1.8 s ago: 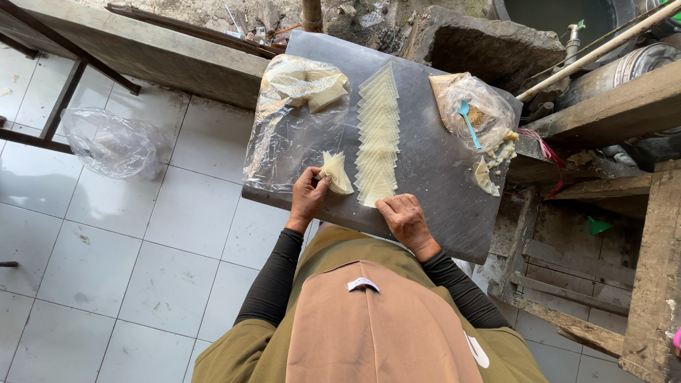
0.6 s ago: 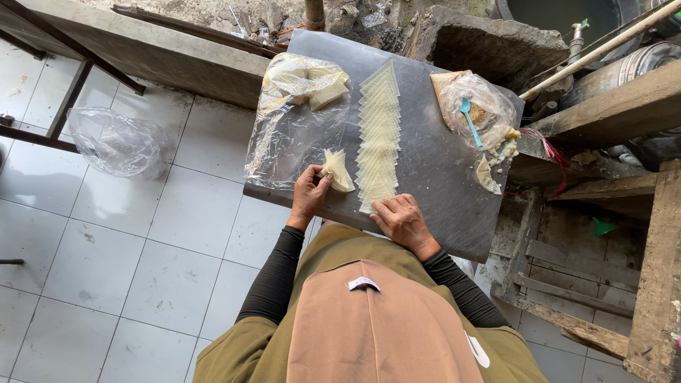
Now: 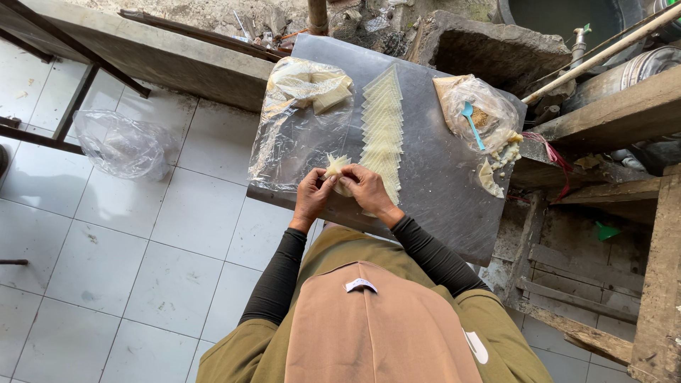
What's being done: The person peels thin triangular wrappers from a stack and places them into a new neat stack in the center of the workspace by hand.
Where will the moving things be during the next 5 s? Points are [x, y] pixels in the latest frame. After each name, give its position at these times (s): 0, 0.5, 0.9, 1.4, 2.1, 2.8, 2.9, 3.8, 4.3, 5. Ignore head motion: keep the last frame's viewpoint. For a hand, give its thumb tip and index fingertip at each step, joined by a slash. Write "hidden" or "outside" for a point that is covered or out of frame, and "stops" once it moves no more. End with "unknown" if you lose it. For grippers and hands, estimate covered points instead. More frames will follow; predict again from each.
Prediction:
small stack of triangular wrappers: [339, 173] [341, 175] [344, 176] [343, 176] [342, 172] [344, 176] [345, 177] [344, 178] [327, 199] [279, 220]
thin triangular wrapper: [338, 166] [386, 182] [382, 201] [381, 204] [381, 207] [382, 212] [382, 212] hidden hidden hidden
thin triangular wrapper: hidden hidden hidden hidden [342, 165] [393, 185] [396, 184] [382, 209] [374, 216] [384, 206]
left hand: [334, 177]/[331, 176] [336, 177]/[332, 178] [337, 177]/[333, 176] [337, 177]/[334, 177] [336, 177]/[335, 174] [338, 177]/[336, 176] [339, 178]/[337, 177] [337, 177]/[335, 177] [316, 199]/[319, 196] [268, 218]/[269, 218]
right hand: [340, 179]/[339, 172] [394, 193]/[391, 186] [391, 213]/[386, 206] [386, 217]/[381, 211] [343, 188]/[345, 172] [399, 175]/[400, 171] [404, 189]/[402, 183] [383, 224]/[379, 216] [375, 212]/[374, 203] [290, 177]/[282, 166]

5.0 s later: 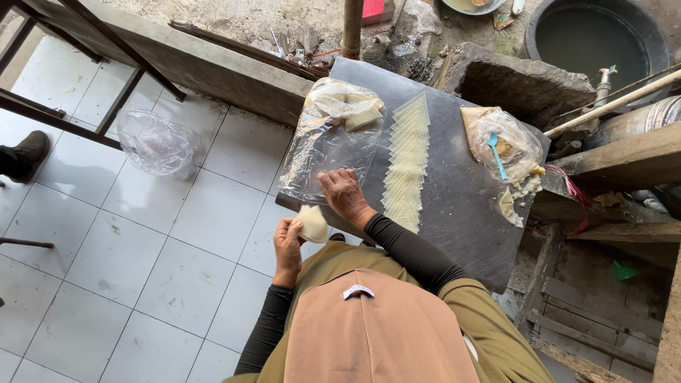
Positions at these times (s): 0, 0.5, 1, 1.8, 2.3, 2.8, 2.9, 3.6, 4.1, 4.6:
small stack of triangular wrappers: [312, 224] [303, 225] [326, 177] [344, 128] stops
clear plastic bag of wrappers: [332, 138] [338, 131] [343, 135] [348, 133] [338, 129] stops
left hand: [297, 222]/[298, 223] [295, 220]/[293, 224] [318, 180]/[321, 180] [320, 167]/[323, 157] [358, 198]/[358, 194] [409, 214]/[400, 183] stops
right hand: [323, 185]/[317, 173] [307, 191]/[305, 171] [333, 172]/[330, 159] [369, 172]/[371, 160] [536, 197]/[544, 181] [535, 192]/[540, 170] [536, 189]/[540, 170] [536, 185]/[528, 176] [541, 184]/[532, 179] [422, 218]/[412, 198]

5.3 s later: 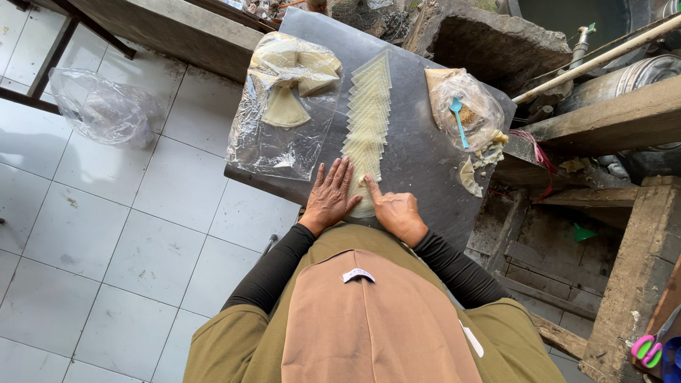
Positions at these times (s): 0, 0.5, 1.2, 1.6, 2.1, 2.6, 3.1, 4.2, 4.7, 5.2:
left hand: [360, 196]/[349, 163] [360, 197]/[349, 164] [360, 196]/[350, 165] [358, 170]/[354, 145] [358, 170]/[354, 146] [358, 169]/[354, 146] [359, 169]/[355, 145] [355, 146]/[353, 128] stops
right hand: [384, 201]/[370, 174] [382, 192]/[358, 185] [379, 175]/[359, 164] [381, 170]/[361, 161] [387, 153]/[368, 139] [361, 166]/[362, 145] [371, 164]/[375, 137] [367, 147]/[363, 127] [367, 132]/[364, 118] [374, 130]/[372, 115]

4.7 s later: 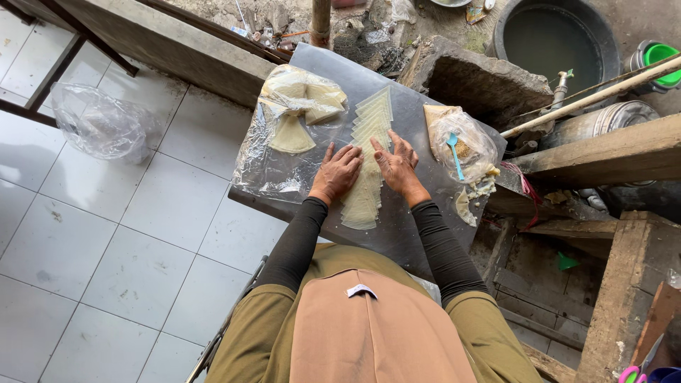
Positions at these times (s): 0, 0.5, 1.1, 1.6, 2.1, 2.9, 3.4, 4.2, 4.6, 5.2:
left hand: [358, 168]/[361, 157] [357, 167]/[361, 156] [355, 167]/[360, 155] [357, 166]/[359, 156] [358, 165]/[361, 154] [359, 165]/[361, 156] [357, 162]/[356, 156] [357, 154]/[356, 137] stops
right hand: [374, 157]/[370, 143] [380, 156]/[378, 141] [378, 151]/[379, 133] [467, 197]/[469, 180] [480, 201]/[480, 182] [495, 197]/[485, 190] [384, 173]/[379, 155] [395, 153]/[385, 136] [385, 161]/[367, 153] [388, 138]/[372, 128]

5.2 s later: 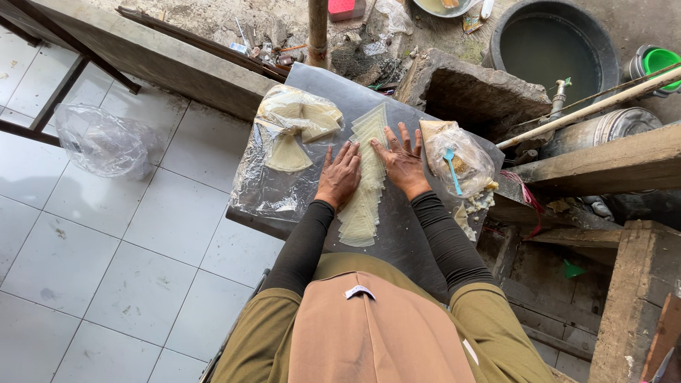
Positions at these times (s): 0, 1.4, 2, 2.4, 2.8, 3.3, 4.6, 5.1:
left hand: [357, 167]/[359, 154] [358, 162]/[358, 157] [362, 153]/[358, 147] [352, 142]/[358, 129] stops
right hand: [389, 152]/[373, 143] [368, 145]/[370, 128] [377, 139]/[389, 120] [373, 149]/[372, 129] [376, 127]/[374, 109] [382, 121]/[381, 112] [380, 119]/[381, 103] [373, 141]/[370, 126]

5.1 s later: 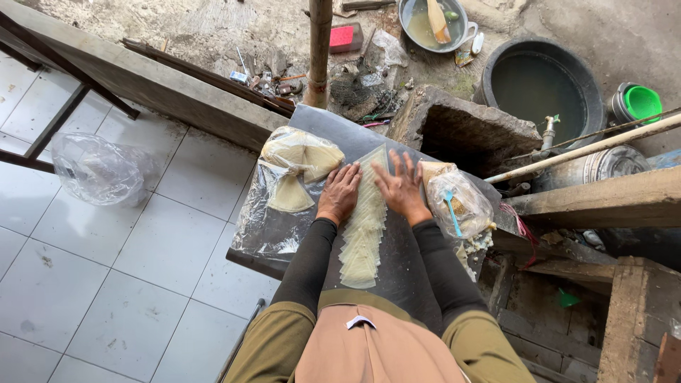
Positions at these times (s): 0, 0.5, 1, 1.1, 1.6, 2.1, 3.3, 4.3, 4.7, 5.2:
left hand: [354, 184]/[359, 169] [362, 186]/[359, 169] [364, 189]/[358, 171] [364, 190]/[358, 170] [363, 189]/[359, 170] [361, 186]/[360, 169] [343, 257]/[345, 250] [444, 268]/[458, 257] [439, 265]/[455, 256] [440, 264]/[454, 254]
right hand: [377, 181]/[374, 166] [374, 209]/[370, 195] [374, 186]/[371, 172] [376, 179]/[373, 163] [381, 162]/[388, 143] [384, 235]/[387, 213] [505, 292]/[481, 269] [494, 283]/[474, 266] [482, 281]/[475, 271] [459, 290]/[474, 269]

